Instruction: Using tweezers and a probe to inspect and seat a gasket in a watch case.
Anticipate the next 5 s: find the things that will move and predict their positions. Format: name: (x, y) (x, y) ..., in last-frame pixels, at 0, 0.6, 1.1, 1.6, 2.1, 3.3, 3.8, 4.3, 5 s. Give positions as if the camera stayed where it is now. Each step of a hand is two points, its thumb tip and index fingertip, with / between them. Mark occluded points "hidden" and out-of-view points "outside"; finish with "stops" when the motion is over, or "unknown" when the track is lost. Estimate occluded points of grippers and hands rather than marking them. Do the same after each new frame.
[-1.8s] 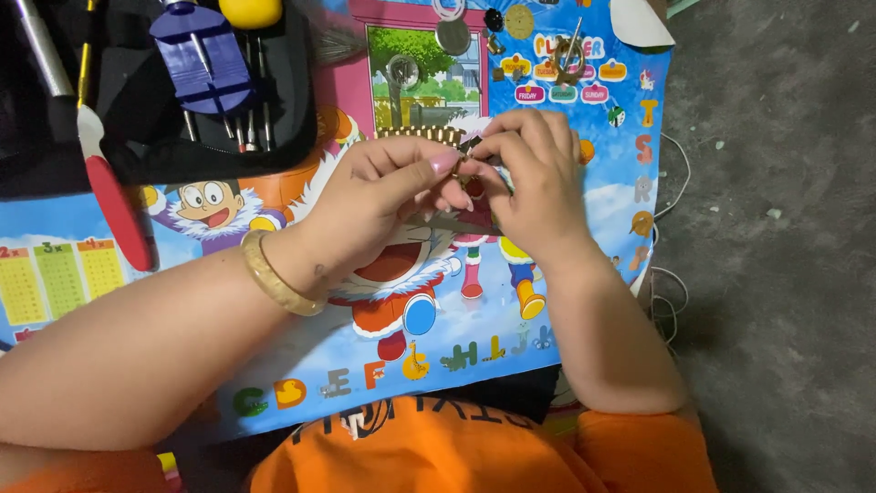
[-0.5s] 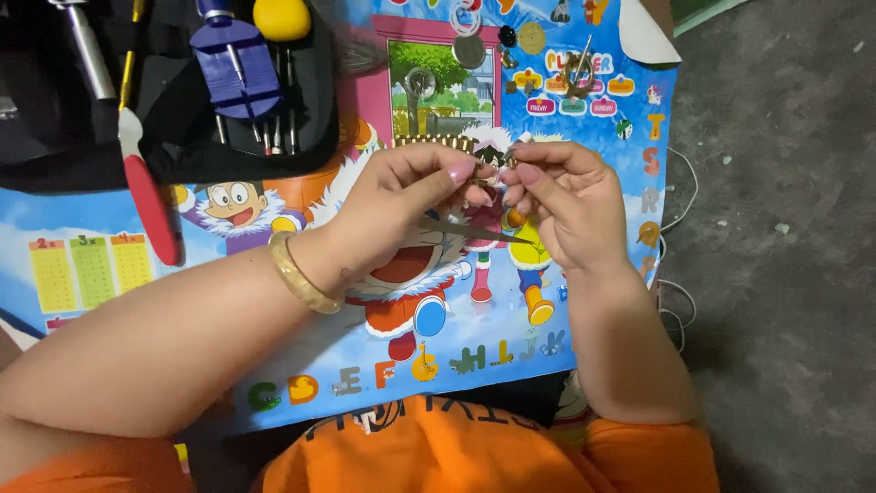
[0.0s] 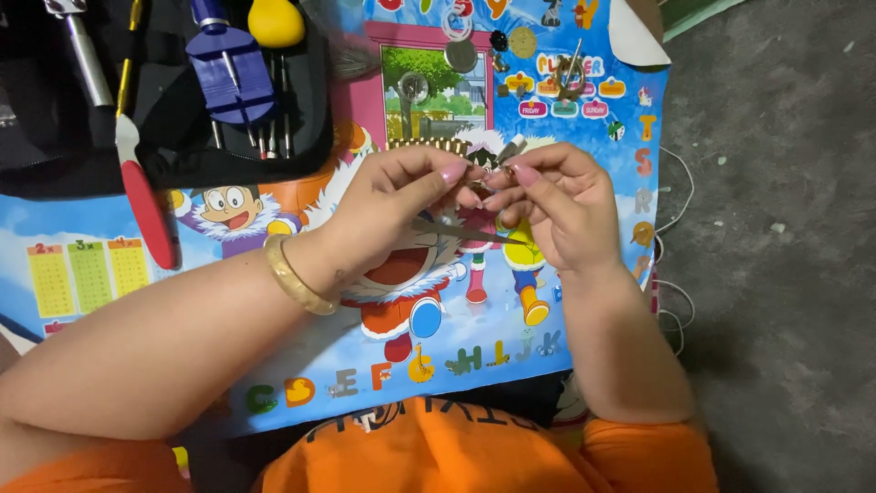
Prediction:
gold watch band clasp piece: (478, 182) (477, 184) (475, 185) (483, 188) (482, 192) (483, 181) (487, 189) (489, 202) (492, 206)
short gold watch band link section: (504, 170) (513, 175) (491, 186) (491, 190) (492, 195) (506, 184) (495, 192) hidden hidden
left hand: (462, 166)/(482, 173) (465, 167)/(482, 176) (470, 172)/(485, 175) (477, 187)/(491, 182) (474, 190)/(492, 189) (475, 181)/(494, 184) (487, 194)/(497, 203) (488, 203)/(496, 209) (493, 213)/(496, 210)
right hand: (523, 171)/(514, 165) (511, 181)/(515, 165) (493, 192)/(503, 175) (489, 197)/(502, 187) (493, 191)/(496, 194) (517, 182)/(526, 180) (485, 200)/(489, 184) (494, 197)/(499, 197) (494, 189)/(496, 192)

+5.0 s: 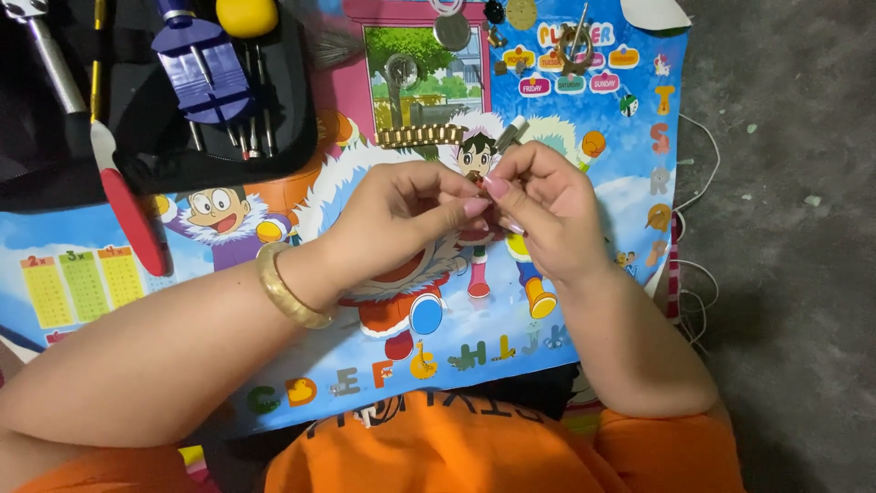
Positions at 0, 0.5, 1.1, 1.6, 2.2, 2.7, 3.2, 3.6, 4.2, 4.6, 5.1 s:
gold watch band clasp piece: (487, 200) (486, 204) (486, 202) (461, 165) (466, 167) (468, 170) (474, 189) stops
short gold watch band link section: hidden hidden hidden (537, 180) (570, 148) (535, 168) (496, 190) (497, 194) (494, 189) (494, 192) (489, 196)
left hand: (488, 207)/(493, 203) (488, 214)/(492, 204) (488, 213)/(493, 207) (464, 174)/(463, 163) (468, 176)/(469, 164) (461, 180)/(475, 178) (470, 198)/(482, 183) (472, 202)/(484, 183) (473, 196)/(481, 186) (471, 196)/(475, 183) (477, 204)/(484, 192)
right hand: (490, 179)/(493, 183) (487, 186)/(490, 188) (489, 183)/(492, 187) (502, 185)/(497, 182) (551, 163)/(544, 120) (508, 178)/(526, 167) (494, 199)/(501, 187) (495, 197)/(500, 195) (494, 191)/(498, 189) (494, 186)/(494, 190) (485, 193)/(494, 190)

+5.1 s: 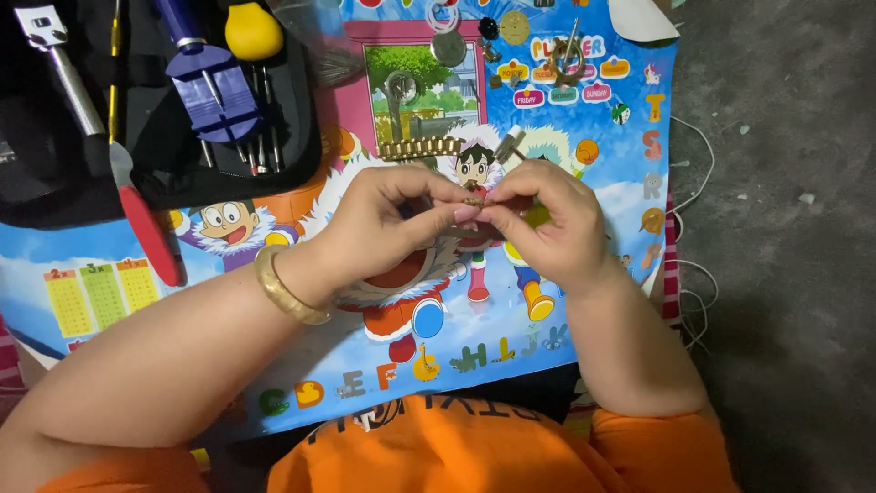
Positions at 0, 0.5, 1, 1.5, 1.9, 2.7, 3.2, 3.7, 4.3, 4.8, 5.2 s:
left hand: (475, 213)/(481, 201) (474, 209)/(483, 206) (474, 207)/(483, 206) (475, 207)/(484, 212) (479, 213)/(486, 218) (478, 218)/(488, 221) (480, 232)/(480, 228) (478, 231)/(482, 224) (478, 218)/(486, 219) (467, 200)/(480, 221) (470, 205)/(482, 224)
right hand: (482, 201)/(491, 199) (475, 215)/(481, 188) (477, 212)/(474, 192) (474, 212)/(471, 195) (472, 216)/(468, 198) (475, 218)/(472, 203) (470, 221)/(465, 215) (468, 225)/(470, 208) (471, 224)/(470, 207) (472, 219)/(477, 204) (473, 223)/(478, 208)

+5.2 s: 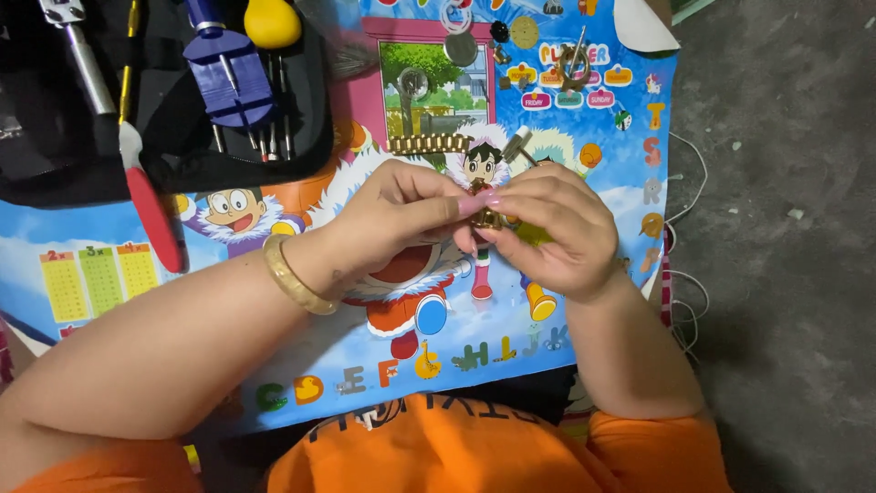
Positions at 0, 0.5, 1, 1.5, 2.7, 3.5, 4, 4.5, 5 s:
metal tweezers: hidden hidden (469, 232) (469, 232) (456, 364) (587, 201) (559, 212) (545, 243) (551, 243)
gold watch band clasp piece: (479, 216) (485, 217) (487, 202) (470, 166) (475, 174) (467, 170) (465, 163) (468, 170) (477, 187)
left hand: (480, 203)/(490, 222) (494, 229)/(492, 230) (490, 211)/(488, 211) (477, 171)/(479, 163) (469, 186)/(468, 182) (468, 176)/(474, 170) (469, 171)/(468, 170) (474, 180)/(473, 178) (483, 189)/(487, 191)
right hand: (482, 221)/(487, 206) (481, 226)/(484, 213) (490, 211)/(504, 187) (487, 242)/(489, 229) (489, 353)/(469, 341) (551, 203)/(566, 195) (515, 207)/(520, 194) (504, 211)/(511, 219) (512, 209)/(512, 221)

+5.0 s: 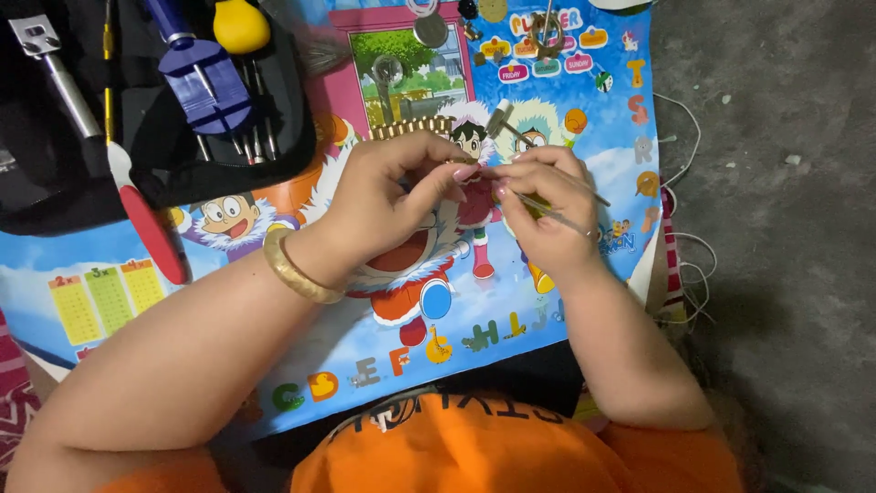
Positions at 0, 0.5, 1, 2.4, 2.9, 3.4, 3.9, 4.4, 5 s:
metal tweezers: (545, 210) (588, 215) (555, 207) (570, 212) (600, 161) (561, 187) (551, 207) stops
gold watch band clasp piece: (463, 162) (488, 207) (488, 208) (485, 200) (460, 154) (456, 155) (454, 157) (455, 164) (451, 167)
left hand: (469, 163)/(474, 165) (497, 210)/(502, 204) (490, 221)/(501, 210) (487, 207)/(498, 201) (459, 165)/(465, 153) (453, 158)/(460, 145) (451, 162)/(456, 147) (451, 168)/(459, 155) (453, 168)/(455, 160)
right hand: (503, 183)/(505, 194) (558, 188)/(557, 204) (543, 206)/(540, 203) (536, 206)/(543, 204) (563, 152)/(574, 156) (531, 167)/(533, 176) (516, 182)/(516, 189) (518, 175)/(519, 181) (504, 182)/(506, 188)

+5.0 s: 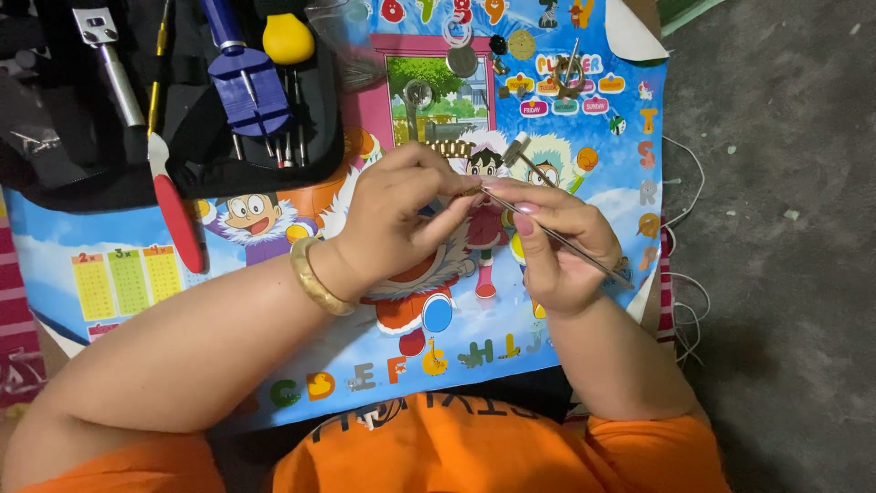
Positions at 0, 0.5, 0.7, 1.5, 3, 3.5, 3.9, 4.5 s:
right hand: (518, 212)/(519, 218) (514, 210)/(518, 217) (511, 209)/(513, 217) (511, 211)/(506, 213) (501, 210)/(507, 203) (498, 214)/(507, 202) (506, 202)/(504, 205) (514, 195)/(510, 205)

